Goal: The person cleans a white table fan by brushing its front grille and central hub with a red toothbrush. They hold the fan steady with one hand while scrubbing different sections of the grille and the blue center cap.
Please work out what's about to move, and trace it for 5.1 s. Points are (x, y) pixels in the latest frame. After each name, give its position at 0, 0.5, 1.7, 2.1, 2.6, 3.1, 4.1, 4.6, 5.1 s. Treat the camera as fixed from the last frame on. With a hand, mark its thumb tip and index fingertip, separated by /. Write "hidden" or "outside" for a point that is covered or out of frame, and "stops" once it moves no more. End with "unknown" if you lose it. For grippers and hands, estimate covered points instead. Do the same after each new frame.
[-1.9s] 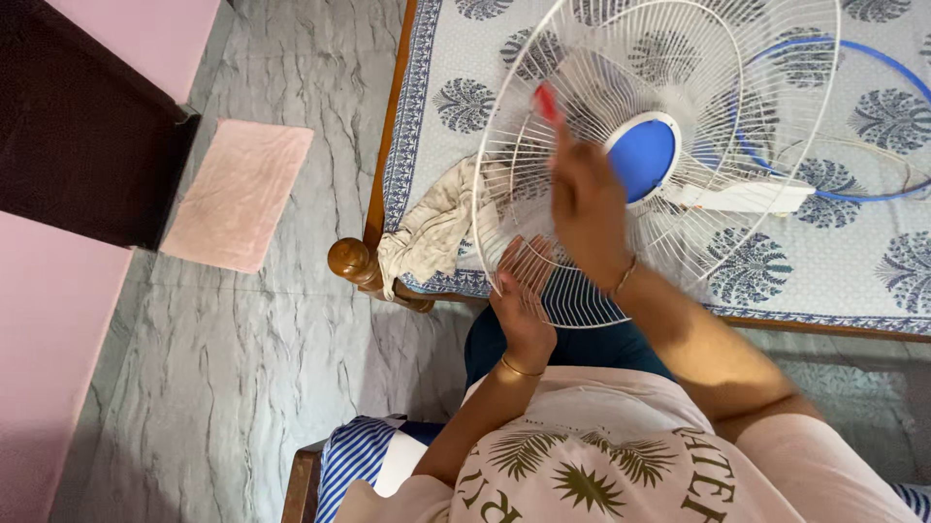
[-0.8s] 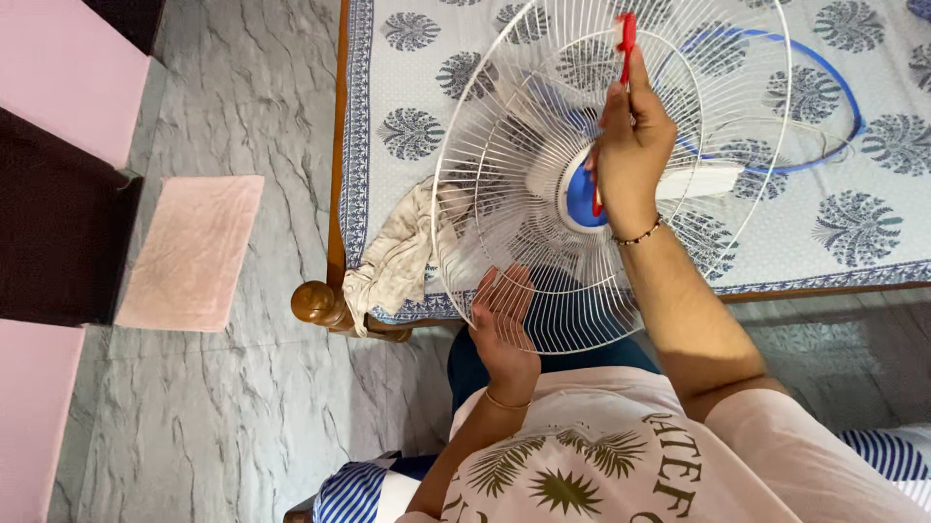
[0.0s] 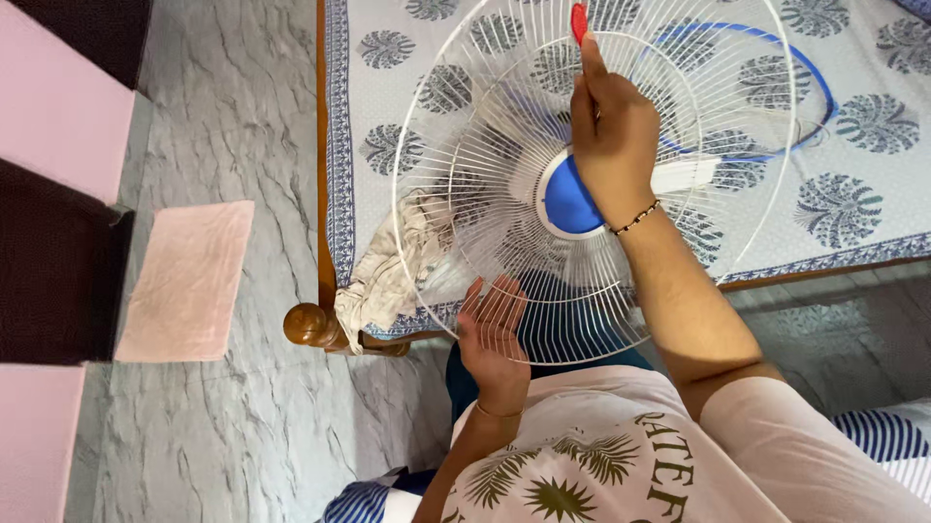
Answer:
white fan grille with blue cap: (577, 193) (554, 194) (512, 152) (525, 164) (518, 165) (557, 185) (558, 190) (534, 181) (484, 161)
red toothbrush: (592, 76) (612, 106) (691, 116) (682, 63) (695, 147) (678, 99) (714, 133) (706, 136) (669, 186)
left hand: (457, 316)/(478, 280) (441, 317)/(468, 283) (413, 282)/(438, 249) (423, 288)/(443, 257) (428, 282)/(437, 255) (448, 294)/(456, 263) (449, 299)/(450, 261) (432, 297)/(435, 257) (409, 295)/(408, 254)
right hand: (583, 86)/(590, 40) (599, 108)/(607, 63) (669, 115)/(637, 79) (653, 71)/(621, 28) (671, 152)/(644, 113) (645, 112)/(618, 63) (692, 135)/(674, 89) (683, 137)/(659, 96) (641, 181)/(623, 149)

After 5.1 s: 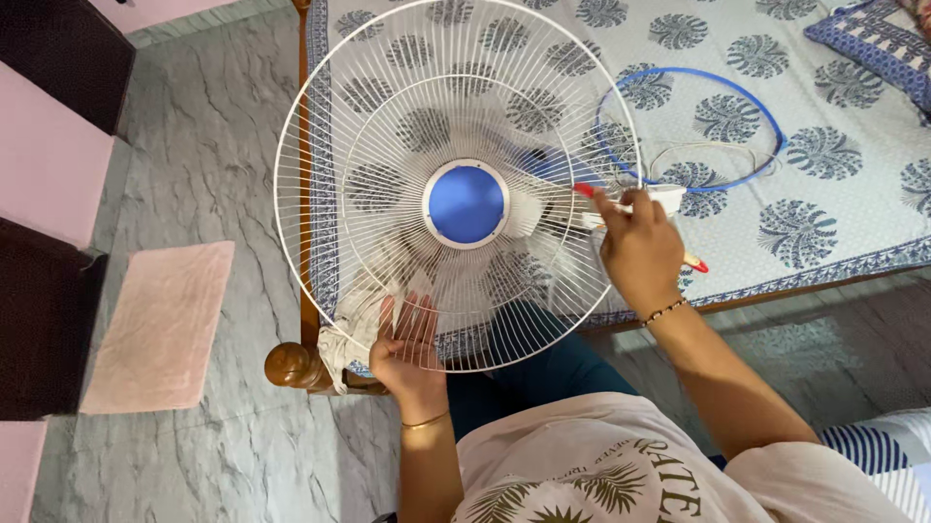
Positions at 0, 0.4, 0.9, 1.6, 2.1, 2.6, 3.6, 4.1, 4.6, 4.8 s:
white fan grille with blue cap: (465, 203) (444, 192) (437, 174) (492, 179) (497, 198) (512, 202) (515, 211) stops
red toothbrush: (640, 228) (595, 278) (541, 313) (498, 328) (519, 292) (537, 279) (521, 268) (516, 278) (509, 303) (523, 260)
left hand: (392, 336)/(392, 294) (388, 334)/(378, 291) (388, 330)/(375, 285) (427, 331)/(416, 283) (440, 312)/(435, 281) (473, 305)/(463, 274) (455, 299)/(470, 280) (455, 296)/(470, 275) stops
right hand: (615, 223)/(597, 194) (573, 280)/(551, 252) (516, 312)/(490, 286) (487, 337)/(452, 316) (529, 303)/(509, 282) (547, 289)/(532, 273) (525, 273)/(520, 270) (528, 289)/(508, 274) (512, 312)/(499, 301) (537, 276)/(522, 258)

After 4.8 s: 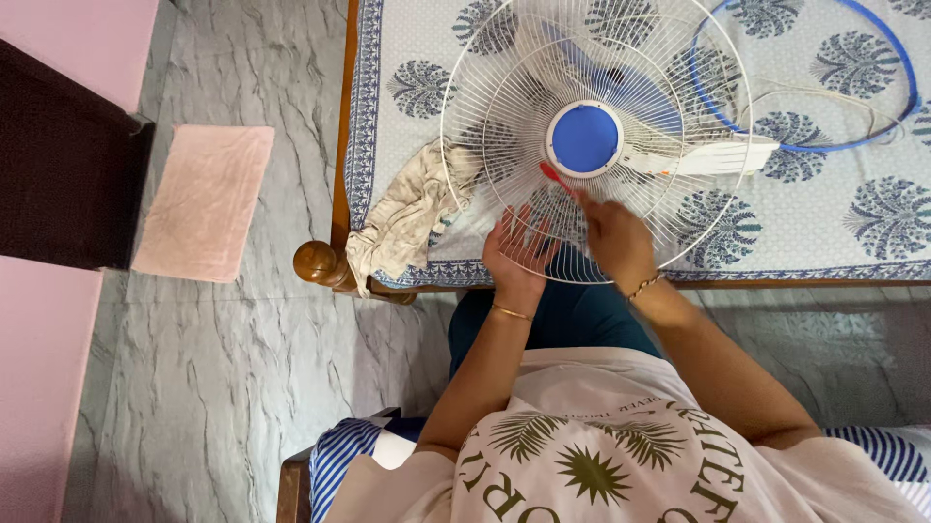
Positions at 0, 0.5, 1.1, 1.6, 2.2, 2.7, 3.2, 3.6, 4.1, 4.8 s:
white fan grille with blue cap: (585, 139) (578, 136) (586, 141) (578, 137) (577, 134) (571, 134) (572, 135) (571, 135) (570, 137) (551, 133)
red toothbrush: (580, 199) (555, 236) (561, 215) (547, 232) (547, 229) (564, 209) (563, 213) (555, 216) (552, 216) (541, 220)
left hand: (495, 224)/(514, 207) (500, 225)/(514, 203) (506, 234)/(518, 201) (499, 233)/(511, 196) (499, 224)/(518, 194) (494, 226)/(505, 193) (494, 228)/(510, 195) (493, 226)/(505, 195) (486, 229)/(498, 191) (476, 228)/(492, 188)
right hand: (593, 219)/(579, 197) (565, 248)/(545, 221) (572, 235)/(554, 213) (559, 242)/(538, 217) (553, 240)/(542, 226) (583, 230)/(558, 205) (582, 232)/(556, 203) (567, 233)/(542, 202) (565, 233)/(537, 206) (561, 235)/(530, 210)

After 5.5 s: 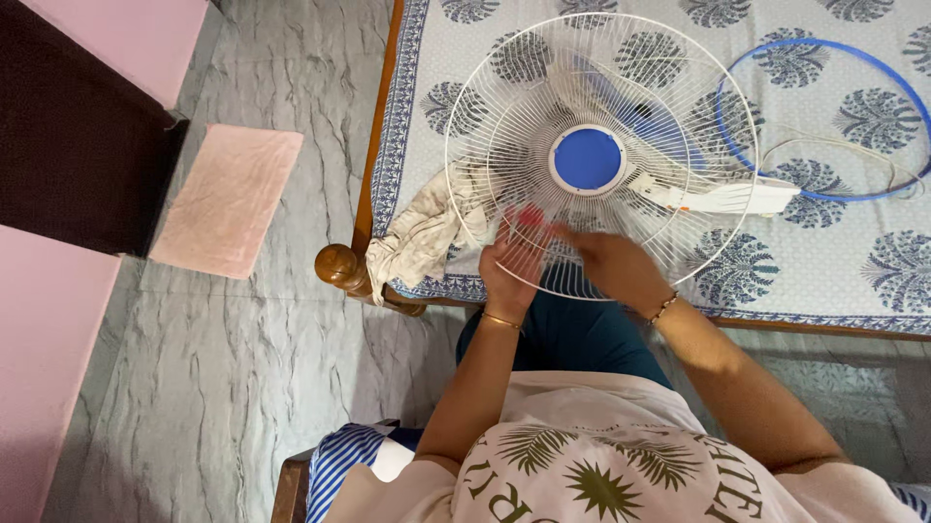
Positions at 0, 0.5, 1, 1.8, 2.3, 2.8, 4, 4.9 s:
white fan grille with blue cap: (588, 160) (586, 157) (587, 162) (568, 160) (569, 162) (569, 163) (574, 172) (575, 176)
red toothbrush: (564, 234) (587, 212) (562, 247) (581, 212) (556, 256) (584, 213) (556, 257) (566, 256)
left hand: (500, 240)/(518, 204) (494, 236)/(517, 202) (487, 236)/(514, 203) (471, 244)/(501, 205) (477, 245)/(508, 205) (473, 251)/(504, 207) (465, 251)/(506, 207) (454, 250)/(499, 206)
right hand: (584, 255)/(557, 226) (604, 235)/(579, 199) (579, 266)/(551, 235) (599, 230)/(575, 197) (567, 267)/(538, 244) (603, 236)/(577, 203) (571, 271)/(540, 247) (587, 273)/(551, 245)

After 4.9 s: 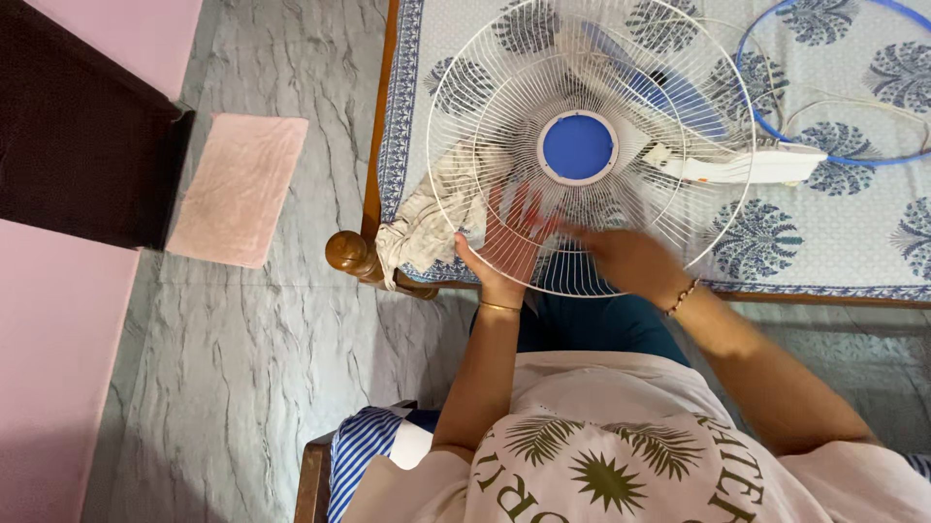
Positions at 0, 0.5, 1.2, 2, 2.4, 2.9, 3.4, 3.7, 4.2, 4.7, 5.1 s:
white fan grille with blue cap: (577, 147) (570, 144) (572, 143) (568, 146) (567, 127) (584, 135) (590, 142) (588, 145) (580, 142) (579, 144) (583, 150)
red toothbrush: (570, 232) (591, 202) (601, 195) (591, 236) (576, 210) (563, 236) (591, 193) (588, 204) (590, 218) (567, 241) (583, 215)
left hand: (453, 233)/(498, 182) (443, 227)/(490, 177) (442, 219)/(490, 177) (434, 215)/(486, 175) (453, 242)/(495, 179) (474, 224)/(497, 178) (482, 232)/(508, 187) (475, 233)/(505, 186) stops
right hand: (593, 249)/(554, 221) (608, 224)/(571, 194) (625, 217)/(603, 197) (606, 251)/(573, 230) (594, 232)/(570, 199) (578, 253)/(552, 224) (610, 223)/(588, 185) (603, 230)/(578, 190) (604, 240)/(573, 200) (585, 255)/(549, 228) (599, 236)/(569, 200)

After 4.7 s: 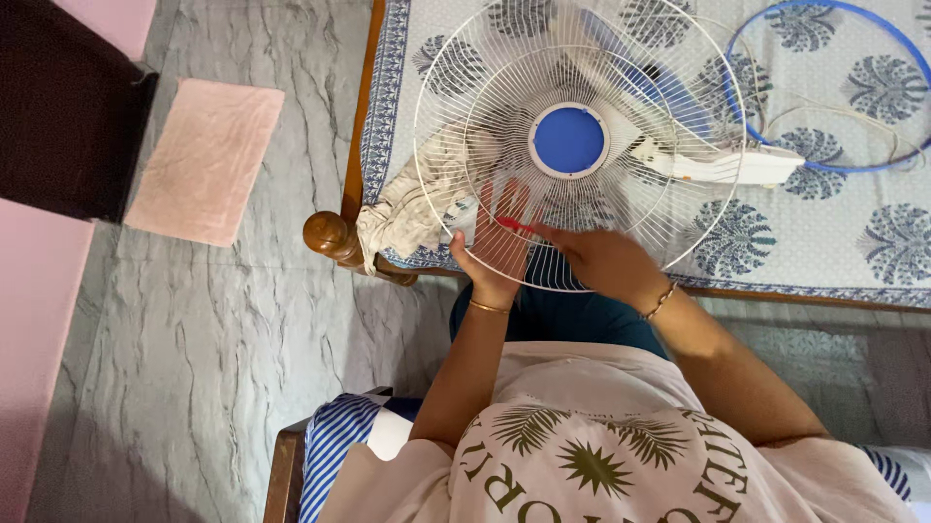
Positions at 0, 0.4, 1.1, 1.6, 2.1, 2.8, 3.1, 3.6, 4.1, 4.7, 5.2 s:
white fan grille with blue cap: (569, 139) (573, 146) (570, 144) (573, 145) (572, 142) (586, 119) (592, 129) (591, 125) (571, 119) (583, 126) (578, 127)
red toothbrush: (551, 237) (569, 212) (592, 204) (570, 246) (601, 196) (556, 207) (563, 232) (603, 183) (581, 190) (570, 208) (583, 194)
left hand: (457, 231)/(494, 185) (457, 229)/(494, 182) (456, 229)/(491, 181) (455, 226)/(491, 178) (450, 219)/(489, 174) (474, 210)/(508, 172) (488, 211)/(505, 171) (488, 217)/(501, 173) (480, 214)/(494, 174) (491, 215)/(504, 175) (483, 218)/(501, 175)
right hand: (568, 252)/(535, 223) (584, 233)/(556, 196) (611, 225)/(582, 192) (580, 257)/(549, 238) (626, 219)/(599, 190) (567, 234)/(551, 203) (564, 233)/(572, 237) (607, 190)/(618, 206) (592, 202)/(584, 184) (588, 228)/(558, 196) (604, 216)/(569, 187)

